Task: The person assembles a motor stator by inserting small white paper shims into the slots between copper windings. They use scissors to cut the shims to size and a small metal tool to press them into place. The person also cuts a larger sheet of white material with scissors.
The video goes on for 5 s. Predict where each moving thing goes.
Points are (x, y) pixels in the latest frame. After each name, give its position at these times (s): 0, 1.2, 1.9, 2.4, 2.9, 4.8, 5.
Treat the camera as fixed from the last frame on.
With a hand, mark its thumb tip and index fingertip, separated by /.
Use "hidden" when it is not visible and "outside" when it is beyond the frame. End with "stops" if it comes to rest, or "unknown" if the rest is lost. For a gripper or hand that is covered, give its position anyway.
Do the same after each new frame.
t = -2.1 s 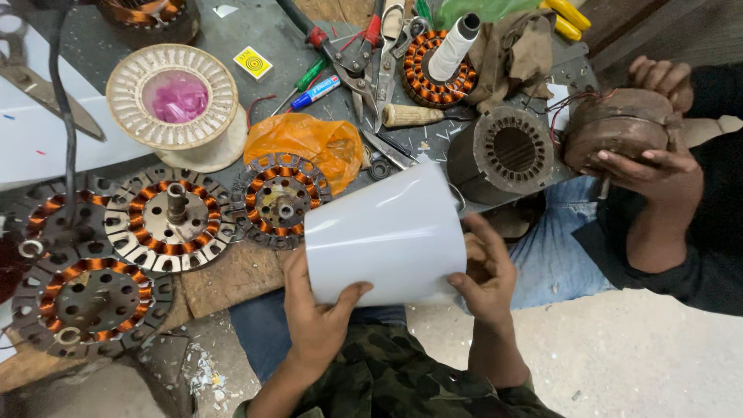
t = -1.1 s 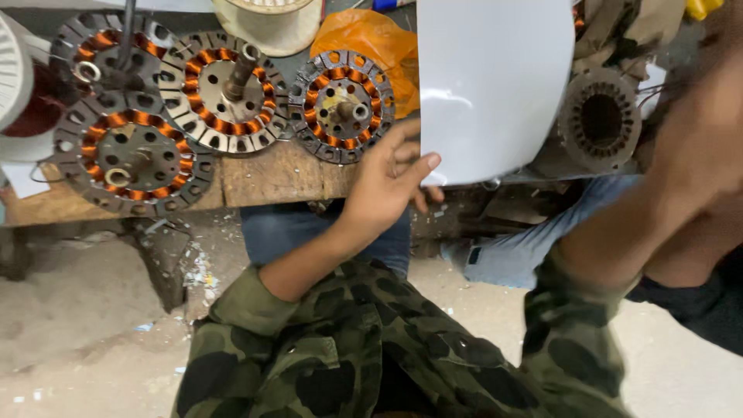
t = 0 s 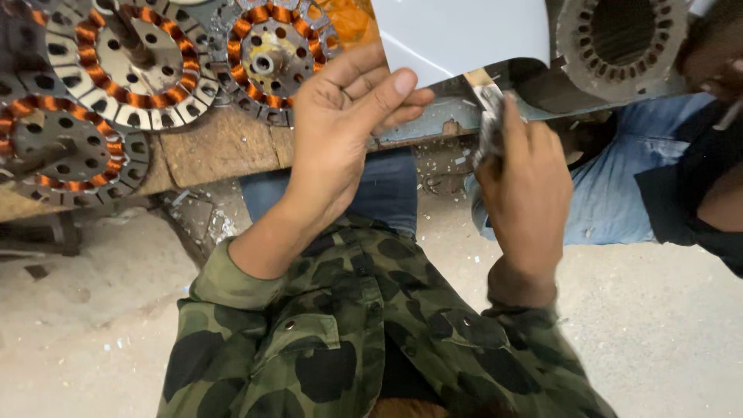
large white plastic sheet: (462, 37) (450, 134) (440, 126) (432, 119) (434, 118) (436, 73) (434, 73)
metal scissors: (490, 118) (388, 211) (378, 211) (385, 212) (379, 209) (436, 185) (443, 183)
left hand: (402, 81)/(405, 52) (402, 188)/(396, 166) (398, 188)/(389, 164) (392, 184)/(372, 168) (398, 202)/(383, 163) (399, 218)/(388, 160) (400, 220)/(386, 157)
right hand: (496, 159)/(513, 97) (410, 271)/(413, 200) (398, 263)/(405, 208) (389, 260)/(407, 206) (408, 269)/(433, 193) (733, 62)/outside outside

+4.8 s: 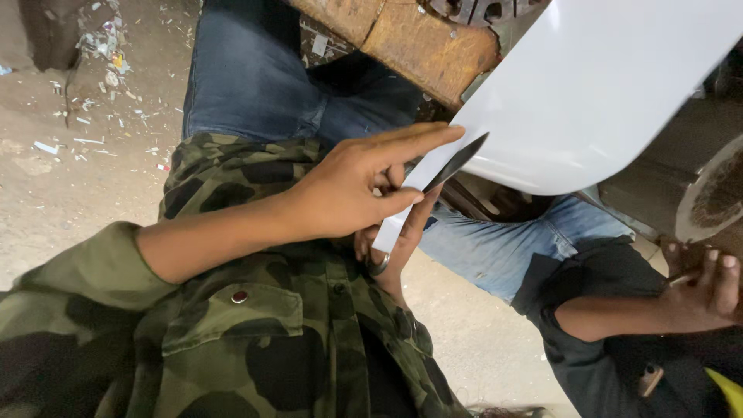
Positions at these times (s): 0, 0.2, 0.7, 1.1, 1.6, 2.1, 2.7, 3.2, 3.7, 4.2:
large white plastic sheet: (592, 93) (599, 93) (601, 83) (581, 116) (540, 122) (551, 120) (523, 120) (537, 136) (531, 130) (536, 161)
metal scissors: (439, 180) (440, 179) (441, 171) (432, 181) (400, 174) (402, 174) (390, 168) (390, 186) (390, 179) (404, 186)
left hand: (411, 201)/(451, 135) (413, 205)/(459, 133) (433, 190)/(463, 131) (409, 214)/(460, 134) (393, 212)/(430, 137) (403, 204)/(437, 132) (394, 214)/(421, 135) (405, 210)/(442, 129) (399, 211)/(434, 134) (412, 211)/(463, 134)
right hand: (691, 242)/(721, 245) (689, 244)/(721, 241) (440, 216)/(480, 186) (387, 210)/(433, 178) (359, 212)/(392, 175) (341, 218)/(404, 177) (333, 217)/(394, 167) (338, 223)/(401, 172) (337, 218)/(398, 167) (364, 209)/(404, 175)

